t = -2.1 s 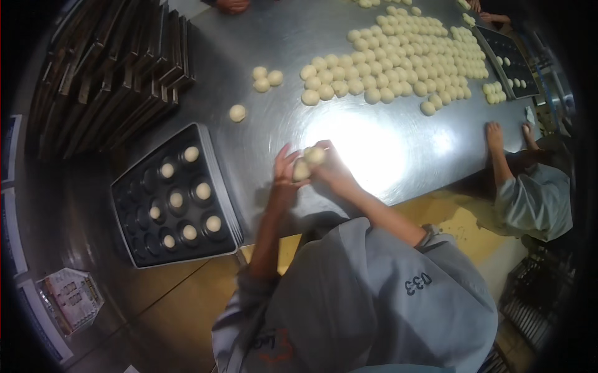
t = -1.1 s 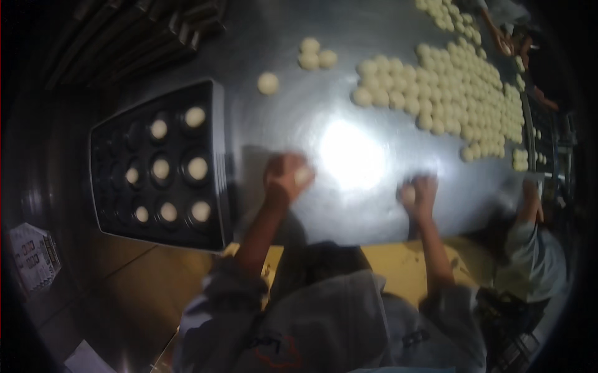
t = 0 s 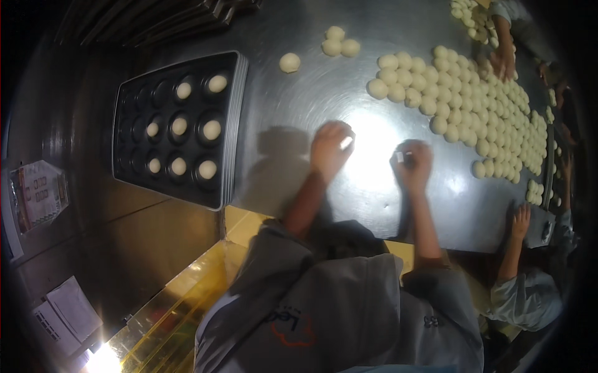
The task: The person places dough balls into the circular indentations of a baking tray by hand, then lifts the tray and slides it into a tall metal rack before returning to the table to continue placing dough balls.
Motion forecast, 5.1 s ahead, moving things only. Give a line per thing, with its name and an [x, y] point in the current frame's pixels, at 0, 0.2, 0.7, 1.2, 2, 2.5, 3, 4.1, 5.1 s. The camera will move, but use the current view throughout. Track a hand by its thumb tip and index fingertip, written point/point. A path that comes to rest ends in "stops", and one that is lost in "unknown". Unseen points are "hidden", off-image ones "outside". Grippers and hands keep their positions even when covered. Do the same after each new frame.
dough ball: [344, 143] [327, 173] [322, 160] [137, 176] [138, 157] stops
dough ball: [404, 158] [412, 197] [414, 179] [196, 92] [164, 88] stops
dough ball: [179, 127] [179, 127] [179, 127] [179, 127] [277, 159] [351, 160] [331, 135] [366, 135] [376, 150]
left hand: [350, 148]/[349, 143] [338, 170]/[336, 164] [333, 159]/[334, 147] [154, 173]/[137, 164] [145, 156]/[137, 153] [141, 153]/[136, 152] stops
right hand: [398, 158]/[404, 153] [403, 191]/[406, 190] [405, 186]/[414, 160] [199, 99]/[193, 81] [285, 162]/[289, 145] [350, 153]/[358, 148] [331, 136]/[341, 128] [366, 130]/[370, 126] [374, 160]/[398, 142]

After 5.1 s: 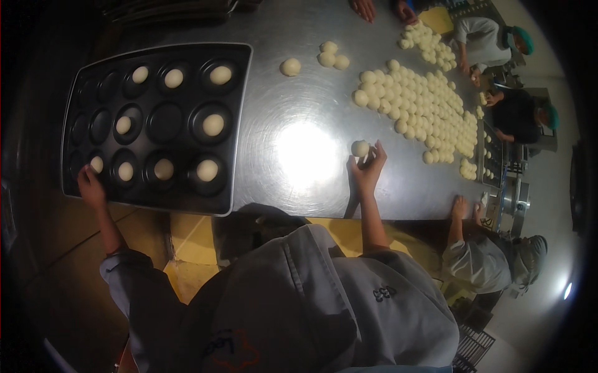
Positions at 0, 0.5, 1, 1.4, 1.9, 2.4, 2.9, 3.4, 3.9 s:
dough ball: [360, 148] [326, 118] [163, 127] stops
dough ball: hidden hidden hidden hidden hidden hidden [317, 159] [304, 146] [336, 163]
dough ball: hidden hidden hidden hidden hidden [410, 141] [385, 175] [388, 166] [361, 165]
left hand: [87, 166]/[85, 166] [90, 166]/[89, 165] [100, 164]/[97, 161] [100, 167]/[96, 162] [83, 176]/[76, 172] [317, 129]/[317, 100] [319, 157]/[313, 144] [309, 143]/[309, 139] [340, 162]/[341, 158]
right hand: [353, 157]/[374, 141] [318, 125]/[323, 111] [171, 133]/[167, 113] [239, 152]/[242, 127] [357, 184]/[373, 178] [387, 138]/[406, 134] [372, 179]/[387, 169] [379, 164]/[383, 156] [353, 167]/[357, 161]

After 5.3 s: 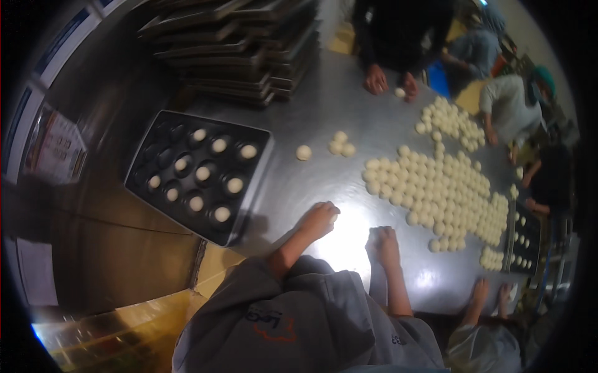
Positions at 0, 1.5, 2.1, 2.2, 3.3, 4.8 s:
dough ball: [333, 217] [176, 156] [165, 157] stops
dough ball: [379, 241] [175, 133] stops
dough ball: hidden hidden [370, 179] [370, 178] [295, 218] [322, 210]
dough ball: hidden hidden hidden hidden [347, 235] [365, 221]
left hand: [332, 222]/[338, 213] [182, 160]/[178, 151] [356, 202]/[373, 181] [359, 199]/[374, 181] [309, 232]/[309, 219] [327, 218]/[328, 215]
right hand: [375, 244]/[377, 230] [308, 245]/[309, 231] [364, 260]/[367, 255] [364, 260]/[367, 255] [338, 242]/[347, 234] [358, 227]/[363, 223]

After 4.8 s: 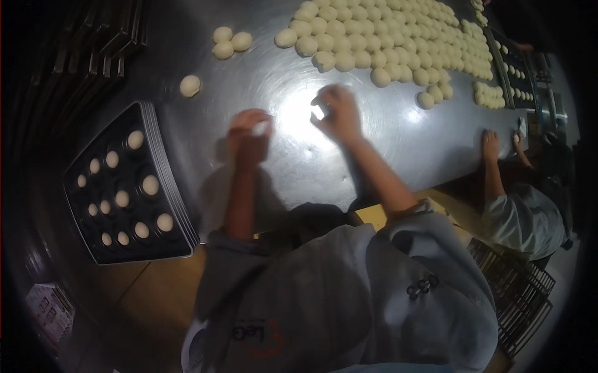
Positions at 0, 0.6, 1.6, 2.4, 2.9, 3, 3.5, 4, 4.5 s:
dough ball: [260, 129] [240, 154] [270, 132] [245, 168] [91, 261] [96, 248] stops
dough ball: [320, 111] [347, 142] [316, 129] [331, 117] [100, 211] [89, 229] [88, 215] [83, 221] [83, 221]
left hand: [271, 134]/[270, 130] [255, 146]/[251, 141] [279, 133]/[274, 121] [253, 174]/[249, 145] [100, 248]/[89, 250] [105, 240]/[95, 239] [103, 234]/[94, 234] [97, 248]/[92, 253] [116, 243]/[114, 262]
right hand: [316, 122]/[320, 114] [333, 141]/[336, 137] [314, 129]/[316, 125] [331, 122]/[326, 112] [110, 210]/[105, 197] [93, 226]/[92, 214] [94, 213]/[85, 209] [194, 173]/[185, 164] [319, 73]/[323, 58]

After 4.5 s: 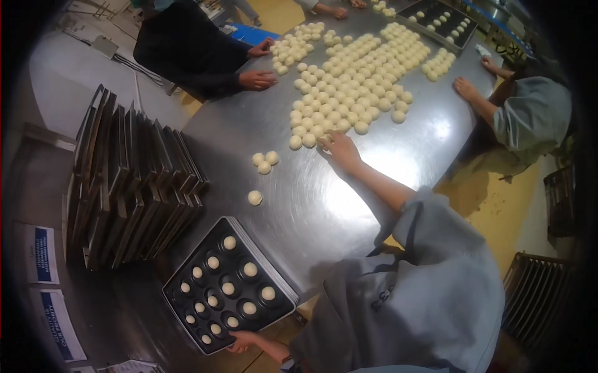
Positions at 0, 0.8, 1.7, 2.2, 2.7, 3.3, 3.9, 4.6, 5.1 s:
dough ball: [325, 141] [374, 180] [360, 202] [381, 175] [350, 162] [368, 171] [188, 283] [180, 294] [180, 294]
dough ball: hidden [318, 233] [337, 224] [318, 233] [322, 219] [325, 224] [320, 222] [314, 220] [314, 220]
left hand: [225, 331]/[223, 348] [321, 220]/[307, 213] [334, 218]/[331, 215] [323, 225]/[320, 223] [327, 213]/[320, 203] [338, 223]/[318, 211] [234, 332]/[224, 329] [215, 340]/[204, 341] [205, 319]/[192, 320]
right hand: [328, 151]/[323, 140] [367, 183]/[366, 170] [358, 200]/[358, 195] [375, 183]/[372, 177] [351, 171]/[351, 167] [367, 175]/[361, 165] [191, 283]/[186, 279] [248, 279]/[235, 274] [301, 271]/[314, 267]

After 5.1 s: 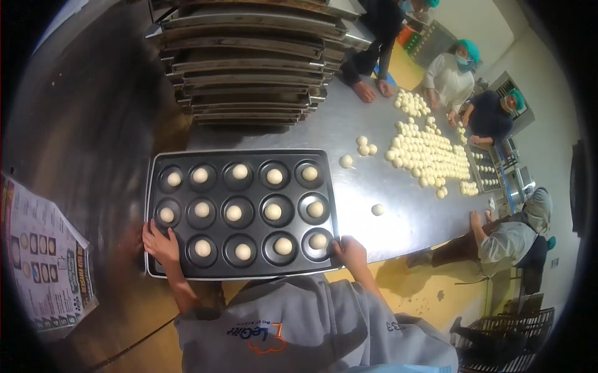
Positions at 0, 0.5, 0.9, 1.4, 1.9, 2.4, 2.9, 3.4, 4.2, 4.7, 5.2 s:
black baking tray with round indentations: [237, 213] [237, 212] [272, 208] [272, 220] [297, 221] [411, 290] [433, 351] [459, 366] hidden hidden hidden
left hand: [167, 231]/[150, 220] [165, 241]/[152, 228] [181, 225]/[172, 217] [181, 223]/[175, 223] [181, 200]/[170, 193] [388, 215]/[382, 197] [460, 286]/[462, 279] [485, 312]/[485, 309] unknown
right hand: [333, 243]/[342, 247] [340, 239]/[344, 242] [377, 235]/[375, 234] [369, 238]/[367, 239] [387, 259]/[387, 253] [409, 355]/[412, 352] outside outside unknown

